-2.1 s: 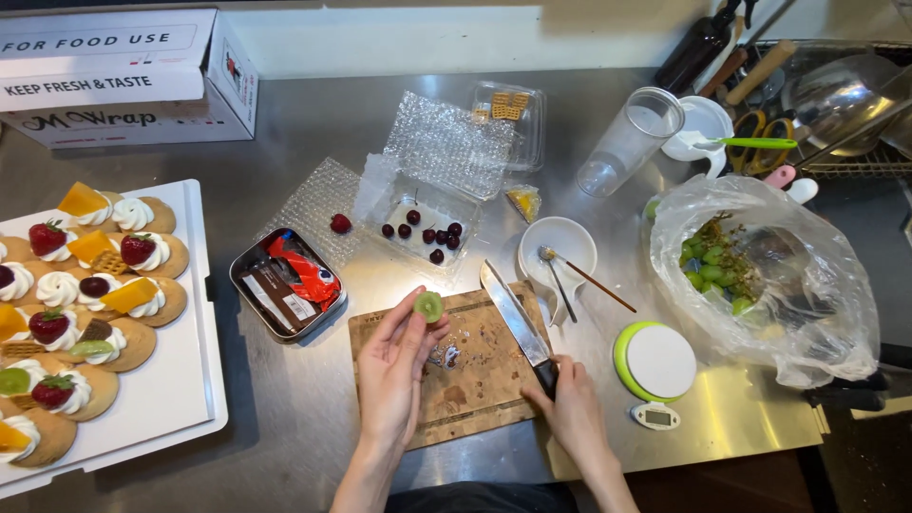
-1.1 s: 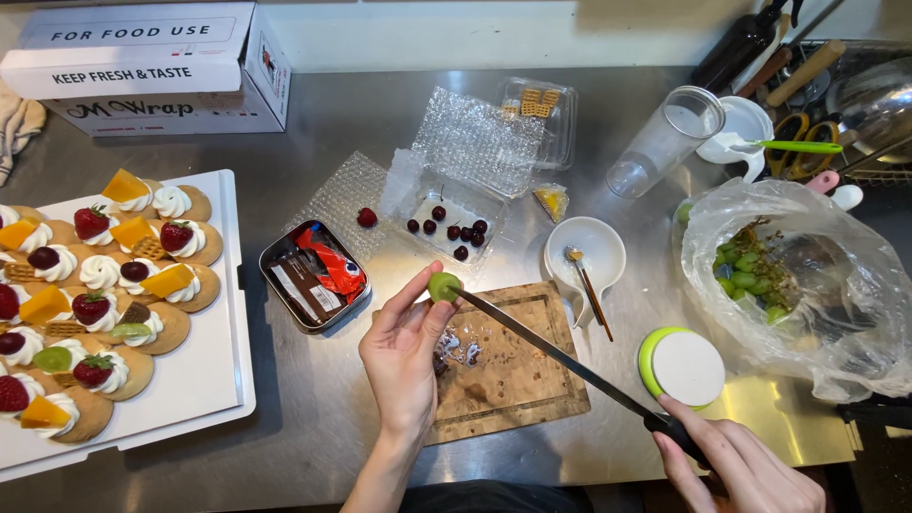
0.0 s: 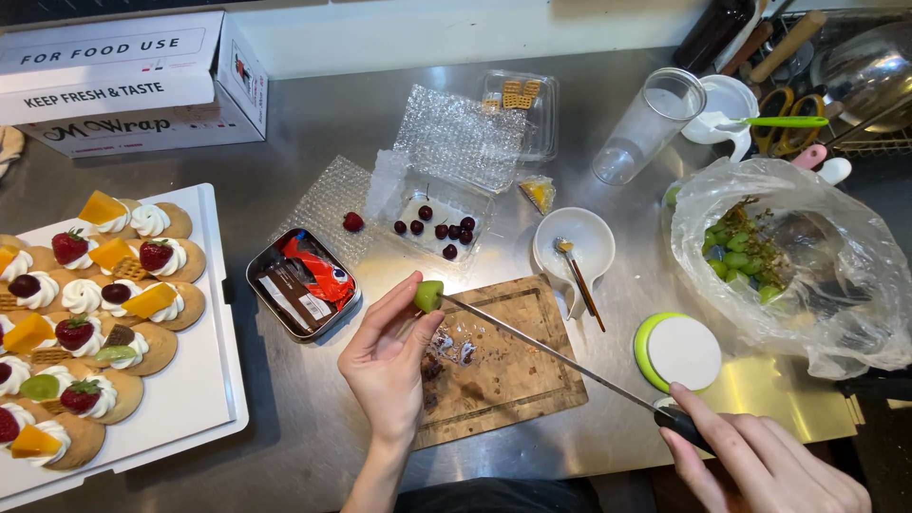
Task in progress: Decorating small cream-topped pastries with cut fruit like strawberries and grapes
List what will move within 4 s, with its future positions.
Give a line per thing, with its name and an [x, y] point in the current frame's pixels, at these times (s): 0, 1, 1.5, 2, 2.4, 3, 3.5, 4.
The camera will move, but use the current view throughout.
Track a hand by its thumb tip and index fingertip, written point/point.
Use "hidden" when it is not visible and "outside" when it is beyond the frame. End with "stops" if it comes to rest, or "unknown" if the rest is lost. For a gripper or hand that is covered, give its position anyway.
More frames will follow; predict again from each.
black-handled kitchen knife: [598, 379] [627, 364] [595, 364] [615, 348] [621, 357] [624, 343] [626, 352] [629, 342]
green grape half: [429, 295] [423, 291] [415, 290] [442, 295] [445, 290] [446, 304] [446, 293] [450, 313]
left hand: [441, 317]/[411, 286] [419, 305]/[407, 271] [424, 299]/[413, 270] [449, 313]/[435, 272] [456, 312]/[435, 271] [448, 328]/[441, 285] [454, 317]/[437, 278] [451, 335]/[448, 290]
right hand: [674, 411]/[681, 380] [679, 413]/[675, 376] [636, 415]/[638, 389] [695, 398]/[691, 372] [693, 397]/[691, 348] [705, 380]/[687, 332] [698, 386]/[699, 330] [719, 376]/[690, 323]

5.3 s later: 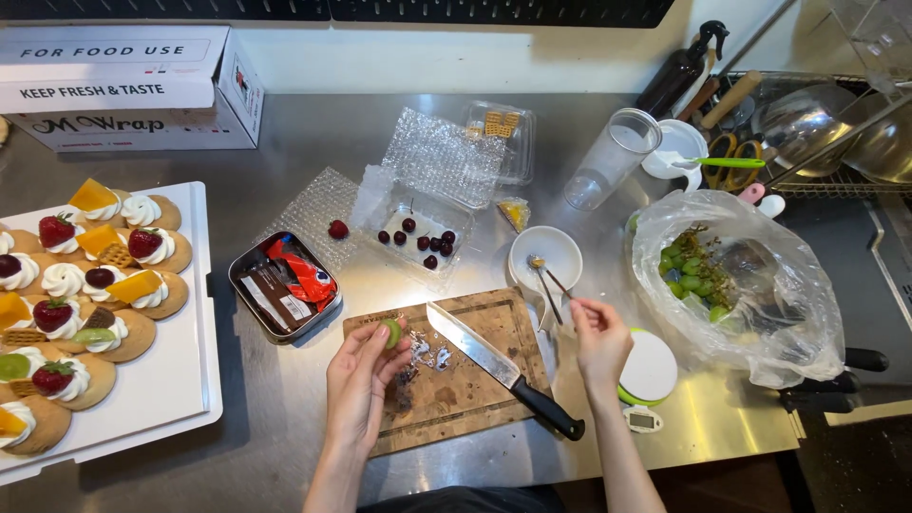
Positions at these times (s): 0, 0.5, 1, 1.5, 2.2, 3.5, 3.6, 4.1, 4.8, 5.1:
green grape half: [388, 332] [375, 345] [270, 366] [42, 390] outside [56, 275] stops
thin wooden-handled brush: [566, 292] [569, 269] [395, 335] [105, 416] [84, 358] [444, 340] [521, 344] [573, 283] stops
left hand: [386, 333]/[385, 324] [368, 353]/[371, 332] [231, 383]/[244, 362] outside/[4, 388] outside outside outside [385, 421]/[394, 372] [411, 337]/[405, 313] [441, 325]/[438, 303]
right hand: [573, 305]/[577, 300] [586, 254]/[579, 263] [457, 330]/[437, 338] [18, 460]/[87, 429] [30, 360]/[72, 362] [487, 422]/[486, 395] [569, 402]/[556, 384] [598, 287]/[620, 283] [684, 290]/[678, 271] [727, 282]/[715, 281]

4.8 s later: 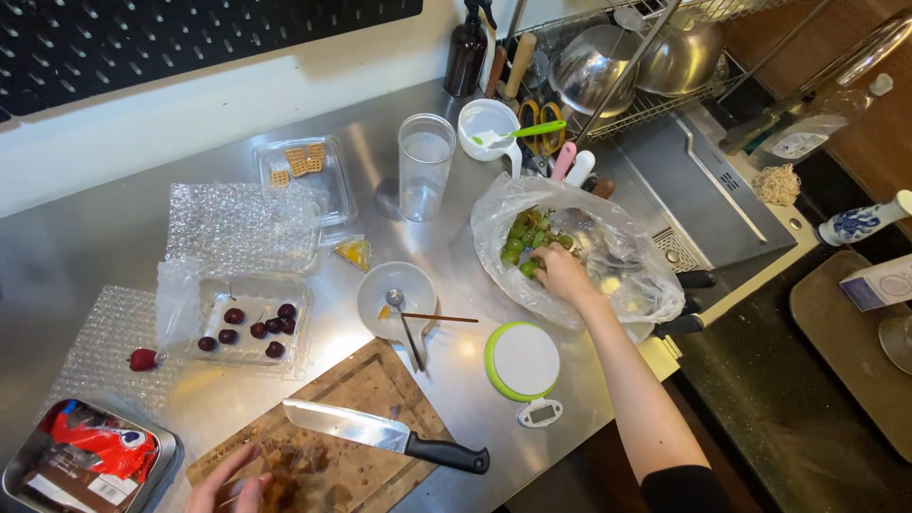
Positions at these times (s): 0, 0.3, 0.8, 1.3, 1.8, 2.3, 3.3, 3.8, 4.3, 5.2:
black-handled kitchen knife: [388, 435] [388, 435] [388, 435] [388, 435] [388, 435] [388, 435] [381, 486] [338, 454] [384, 475] [385, 440]
green grape piece: hidden hidden hidden hidden [580, 294] outside [341, 440] [339, 446] [339, 451] [348, 443]
left hand: [255, 474]/[245, 442] [274, 458]/[267, 427] unknown
right hand: [540, 272]/[531, 254] [572, 252]/[562, 254] [581, 303]/[590, 304] [557, 278]/[590, 276] [578, 300]/[576, 299] outside/[367, 487] outside [357, 486]/[383, 476] outside/[442, 507] [446, 318]/[455, 314]

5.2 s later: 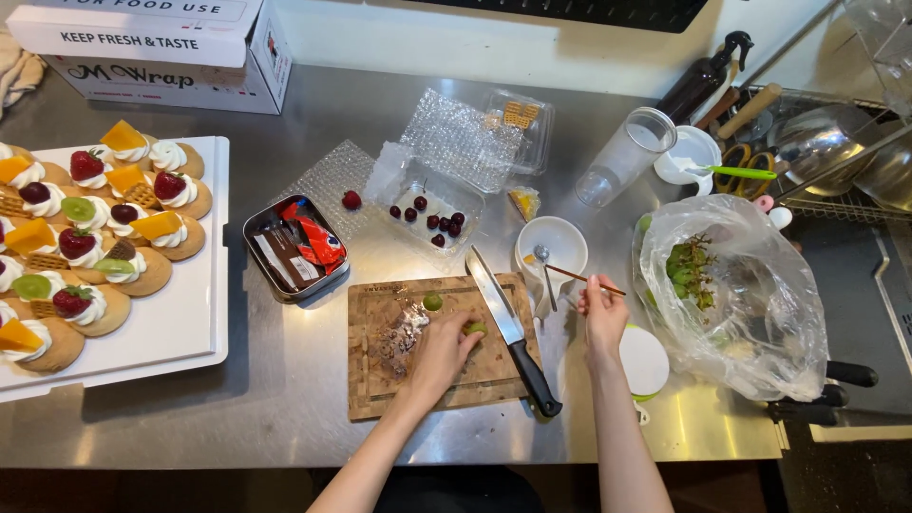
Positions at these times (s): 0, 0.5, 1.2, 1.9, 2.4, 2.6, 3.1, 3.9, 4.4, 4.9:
thin wooden-handled brush: [577, 276] [550, 223] [41, 258] [32, 223] [20, 177] [32, 176] outside [118, 224] [351, 231] [423, 256]
green grape piece: [473, 329] [302, 321] outside outside outside outside outside outside [154, 153] [167, 155]
left hand: [478, 340]/[476, 325] [287, 337]/[290, 311] outside outside outside outside outside outside [151, 150]/[150, 139] [164, 153]/[163, 138]
right hand: [592, 278]/[596, 283] [575, 207]/[559, 222] outside/[1, 269] outside outside outside outside outside/[18, 210] [301, 217]/[306, 222] [385, 251]/[385, 249]

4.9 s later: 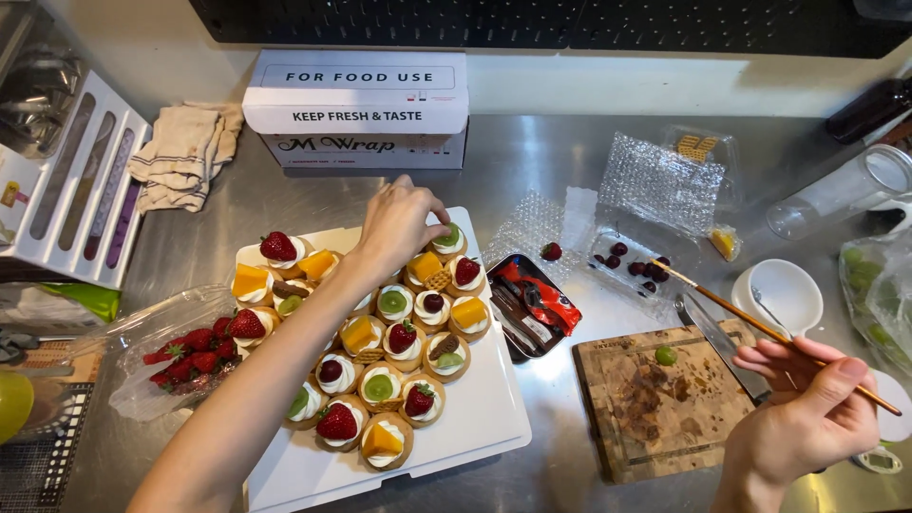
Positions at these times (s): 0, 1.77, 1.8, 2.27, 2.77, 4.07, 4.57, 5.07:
thin wooden-handled brush: [772, 335] [812, 325] stops
whole red strawberry: [224, 429] [224, 429] [224, 429] [224, 429] [224, 429] [225, 424] [196, 358] outside
left hand: [449, 233]/[446, 218] outside outside outside [2, 496]/outside [240, 427]/[221, 412] [215, 359]/[191, 345] outside
right hand: [855, 361]/[796, 345] [624, 440]/[607, 422] [619, 437]/[602, 418] [562, 442]/[580, 406] [473, 485]/[500, 443] outside outside outside

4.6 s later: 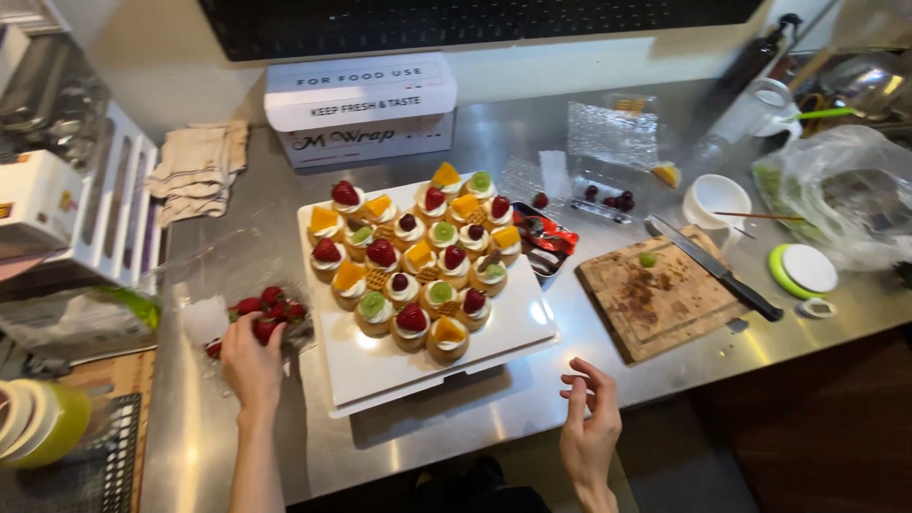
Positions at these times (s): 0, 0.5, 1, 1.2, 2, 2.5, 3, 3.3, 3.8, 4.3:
whole red strawberry: [265, 329] [526, 371] [667, 240] [686, 213] [725, 205] [724, 205] [731, 208] [733, 218] [700, 222] [677, 258]
left hand: [284, 326]/[261, 316] [531, 375]/[528, 338] [695, 252]/[673, 222] [706, 210]/[694, 192] [765, 188]/[754, 180] [764, 192]/[761, 181] [766, 204]/[772, 191] [760, 213]/[767, 203] [711, 216]/[695, 210] [709, 248]/[687, 221]
right hand: [580, 382]/[576, 364] [560, 383]/[551, 348] [681, 247]/[645, 233] [712, 217]/[669, 206] [734, 214]/[713, 204] [730, 218]/[710, 203] [748, 212]/[720, 209] [740, 213]/[724, 214] [724, 225]/[701, 204] [693, 246]/[661, 252]

